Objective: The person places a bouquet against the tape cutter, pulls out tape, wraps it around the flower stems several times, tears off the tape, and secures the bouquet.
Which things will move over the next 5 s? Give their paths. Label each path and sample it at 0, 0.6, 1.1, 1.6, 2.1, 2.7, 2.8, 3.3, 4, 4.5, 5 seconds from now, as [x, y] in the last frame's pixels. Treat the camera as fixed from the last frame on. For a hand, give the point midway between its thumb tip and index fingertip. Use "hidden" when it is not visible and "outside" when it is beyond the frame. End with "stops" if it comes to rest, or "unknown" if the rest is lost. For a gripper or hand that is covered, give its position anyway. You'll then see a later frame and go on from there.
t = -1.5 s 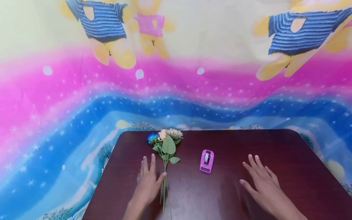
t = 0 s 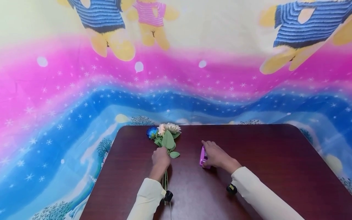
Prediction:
bouquet of artificial flowers: [165, 145] [166, 144] [167, 149] [167, 157] [165, 163] [168, 167] [168, 167] [170, 166] [172, 167] [173, 164] [173, 163]
left hand: [167, 157] [174, 159] [182, 164] [185, 169] [187, 171] [192, 171] [192, 171] [206, 168] [200, 171] [202, 169] [200, 168]
right hand: [204, 153] [204, 152] [203, 152] [194, 161] [200, 180] [205, 181] [206, 180] [213, 174] [217, 176] [216, 175] [210, 160]

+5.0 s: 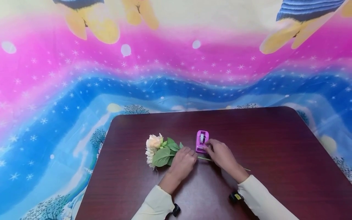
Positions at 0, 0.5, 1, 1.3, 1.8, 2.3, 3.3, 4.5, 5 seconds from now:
right hand: [207, 148] [203, 148] [202, 150] [202, 150] [201, 149] [205, 142] [205, 140] [207, 155] [207, 156]

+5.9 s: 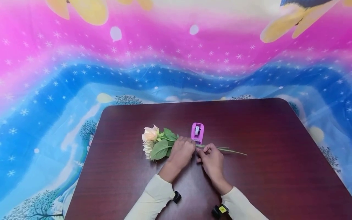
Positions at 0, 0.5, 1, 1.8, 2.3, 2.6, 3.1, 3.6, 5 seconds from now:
right hand: [202, 151] [202, 149] [202, 143] [200, 140] [201, 142] [201, 146] stops

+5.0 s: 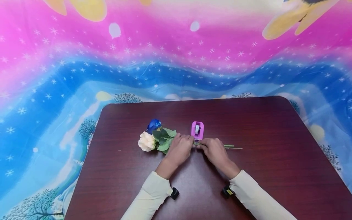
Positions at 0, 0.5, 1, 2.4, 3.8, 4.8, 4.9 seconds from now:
bouquet of artificial flowers: [163, 139] [164, 140] [164, 146] [163, 145] [162, 142] [163, 135] [163, 136]

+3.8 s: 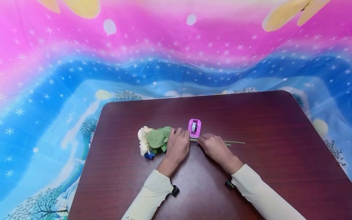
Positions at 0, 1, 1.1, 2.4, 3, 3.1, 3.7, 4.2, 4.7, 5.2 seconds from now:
bouquet of artificial flowers: [162, 140] [162, 133] [162, 133] [159, 129] [158, 129] [158, 129] [159, 130] [160, 130] [156, 130] [154, 130]

